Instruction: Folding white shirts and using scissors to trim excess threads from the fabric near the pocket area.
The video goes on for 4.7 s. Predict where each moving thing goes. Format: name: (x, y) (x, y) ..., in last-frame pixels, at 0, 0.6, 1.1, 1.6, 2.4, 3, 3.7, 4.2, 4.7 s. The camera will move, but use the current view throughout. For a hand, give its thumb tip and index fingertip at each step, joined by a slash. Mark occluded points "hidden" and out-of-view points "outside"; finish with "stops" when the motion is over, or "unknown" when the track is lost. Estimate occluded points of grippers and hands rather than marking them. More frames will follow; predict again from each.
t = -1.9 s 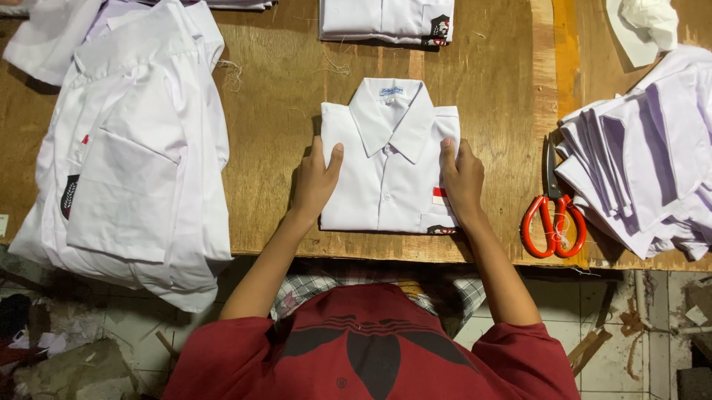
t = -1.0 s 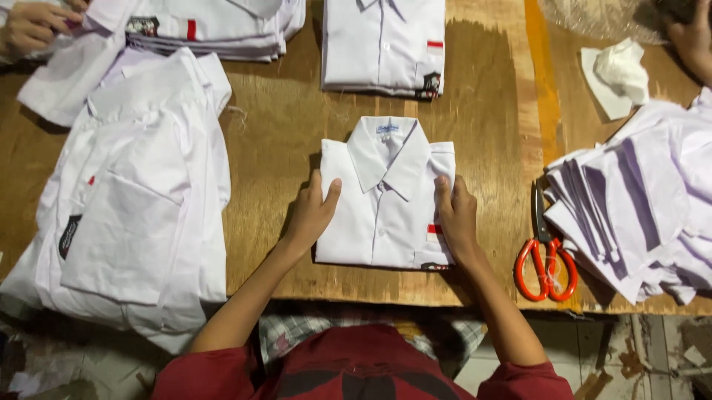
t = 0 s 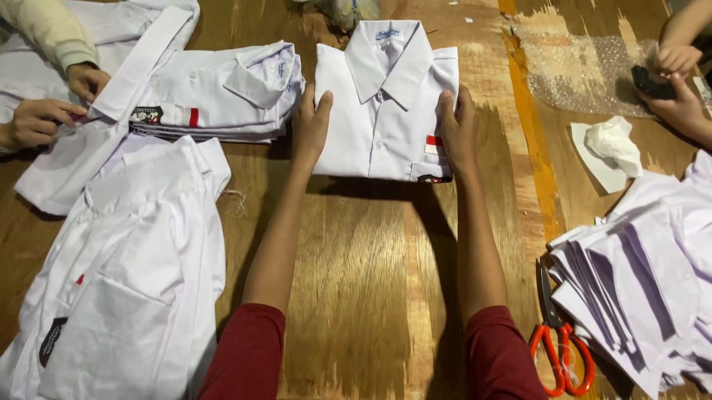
unfolded white shirt with pocket badge: (122, 300) (122, 300) (122, 300) (122, 300) (122, 300) (122, 300) (147, 288) (141, 292) (162, 320)
left hand: (332, 90)/(319, 80) (333, 98)/(328, 91) (381, 117)/(379, 88) (382, 113)/(378, 88) (351, 304)/(346, 268) (258, 311)/(260, 299) (80, 325)/(35, 317) (40, 312)/(38, 318) (90, 323)/(83, 359)
right hand: (448, 97)/(445, 90) (435, 97)/(432, 97) (388, 113)/(393, 85) (391, 109)/(392, 87) (374, 292)/(377, 260) (296, 300)/(282, 275) (185, 221)/(204, 201) (180, 211)/(214, 177) (195, 218)/(194, 193)

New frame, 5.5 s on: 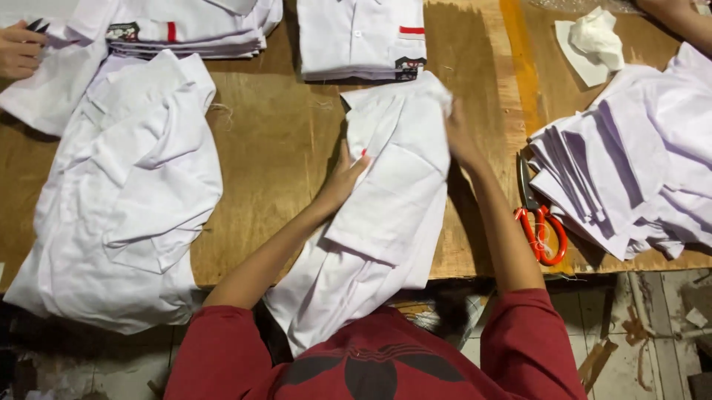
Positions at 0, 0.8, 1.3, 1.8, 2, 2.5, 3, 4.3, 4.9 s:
unfolded white shirt with pocket badge: (384, 206) (381, 204) (373, 210) (372, 222) (371, 224) (371, 221) (369, 223) (373, 221) (374, 179)
left hand: (371, 153)/(349, 133) (358, 129)/(362, 129) (345, 130)/(341, 112) (349, 144)/(355, 123) (346, 137)/(353, 124) (346, 137)/(355, 141) (364, 150)/(366, 145) (366, 191)/(359, 127) (331, 93)/(330, 98)
right hand: (432, 107)/(438, 94) (435, 118)/(455, 91) (414, 126)/(420, 110) (374, 117)/(376, 116) (379, 119)/(378, 119) (397, 103)/(396, 105) (388, 79)/(391, 85) (401, 150)/(428, 154) (415, 117)/(421, 117)

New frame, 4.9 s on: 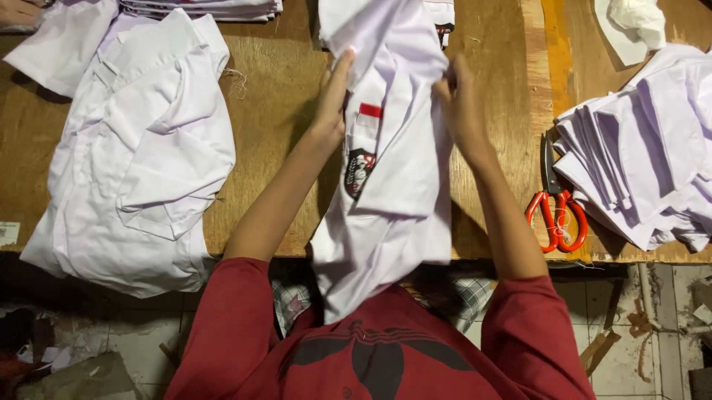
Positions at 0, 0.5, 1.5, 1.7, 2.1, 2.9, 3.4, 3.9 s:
unfolded white shirt with pocket badge: (389, 150) (392, 136) (392, 128) (388, 130) (402, 151) (418, 153) (407, 156) (405, 188)
left hand: (350, 53)/(347, 61) (300, 43)/(297, 35) (249, 97)/(251, 87) (239, 138)/(238, 133) (266, 150)/(250, 133) (402, 165)/(400, 110) (318, 102)/(289, 84) (290, 105)/(285, 128)
right hand: (436, 85)/(443, 84) (405, 16)/(407, 19) (460, 165)/(436, 144) (462, 152)/(438, 132) (453, 219)/(452, 151) (488, 182)/(495, 177) (465, 181)/(484, 159) (514, 170)/(510, 155)

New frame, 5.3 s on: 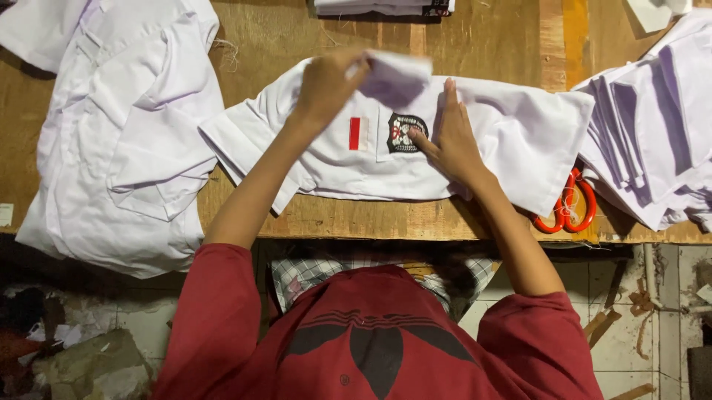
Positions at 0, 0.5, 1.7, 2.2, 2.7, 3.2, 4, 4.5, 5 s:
unfolded white shirt with pocket badge: (400, 139) (406, 140) (381, 137) stops
red-handled scissors: (567, 198) (567, 198) (567, 198) (584, 182) (577, 197) (438, 134) (380, 117) (384, 114) (390, 115)
left hand: (366, 65)/(371, 62) (360, 67)/(366, 77) (453, 201)/(472, 191) (499, 194)/(513, 183) (495, 190)/(504, 180) (428, 142)/(431, 137) (372, 114)/(383, 120) (381, 109)/(385, 126) (388, 127)/(395, 122)
right hand: (409, 131)/(449, 81) (454, 131)/(446, 112) (490, 180)/(484, 168) (549, 195)/(576, 189) (555, 217)/(568, 215) (427, 169)/(447, 146) (442, 117)/(433, 110) (429, 68)/(429, 60) (400, 146)/(419, 109)

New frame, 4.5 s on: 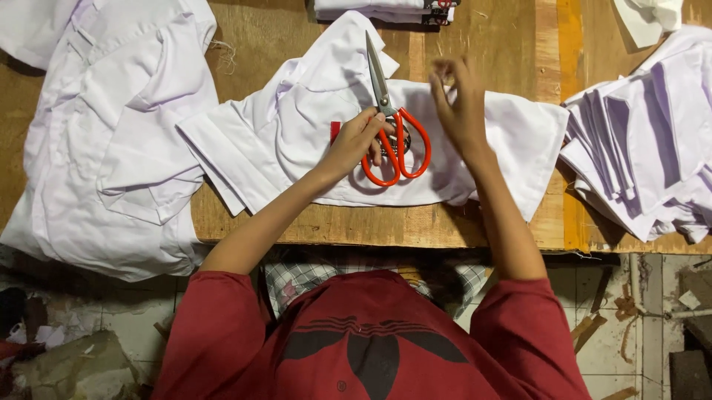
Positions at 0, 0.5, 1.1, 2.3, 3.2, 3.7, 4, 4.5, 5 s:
red-handled scissors: (389, 120) (397, 121) (431, 109) (424, 127) (443, 116) (446, 122) (440, 142) (437, 168) (428, 169)
left hand: (384, 114)/(387, 131) (390, 132)/(397, 127) (356, 106)/(350, 100) (355, 102)/(353, 96) (296, 67)/(310, 68) (368, 140)/(363, 127) (369, 148)/(356, 145) stops
right hand: (432, 75)/(432, 67) (401, 151)/(422, 116) (434, 134)/(448, 109) (432, 144)/(442, 129) (445, 136)/(453, 112) (432, 148)/(457, 121) (441, 157)/(458, 139) (444, 190)/(454, 160) (434, 191)/(441, 162)

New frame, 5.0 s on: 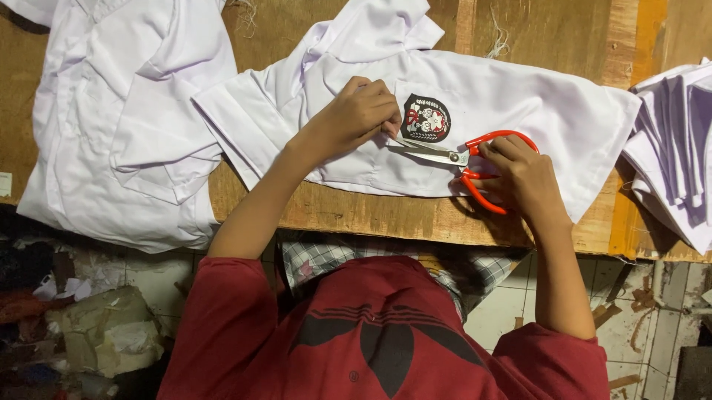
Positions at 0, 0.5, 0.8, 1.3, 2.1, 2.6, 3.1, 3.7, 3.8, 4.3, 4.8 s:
red-handled scissors: (465, 160) (463, 160) (462, 161) (459, 143) (489, 136) (496, 148) (502, 154) (510, 170) (510, 170) (513, 176) (509, 172)
left hand: (401, 132)/(389, 125) (400, 132)/(387, 126) (393, 122)/(388, 124) (293, 19)/(284, 17) (354, 83)/(379, 74) (405, 210)/(425, 179) (421, 171)/(412, 166) (439, 152)/(428, 143) (436, 137)/(430, 132) (434, 154)/(420, 155) (432, 143)/(426, 144)
right hand: (467, 182)/(479, 151) (477, 183)/(478, 157) (471, 171)/(483, 161) (486, 166)/(477, 138) (478, 155)/(500, 132) (488, 166)/(509, 142) (492, 175)/(517, 150) (506, 195)/(534, 162) (504, 190)/(530, 162) (508, 192)/(532, 164) (513, 193)/(526, 165)

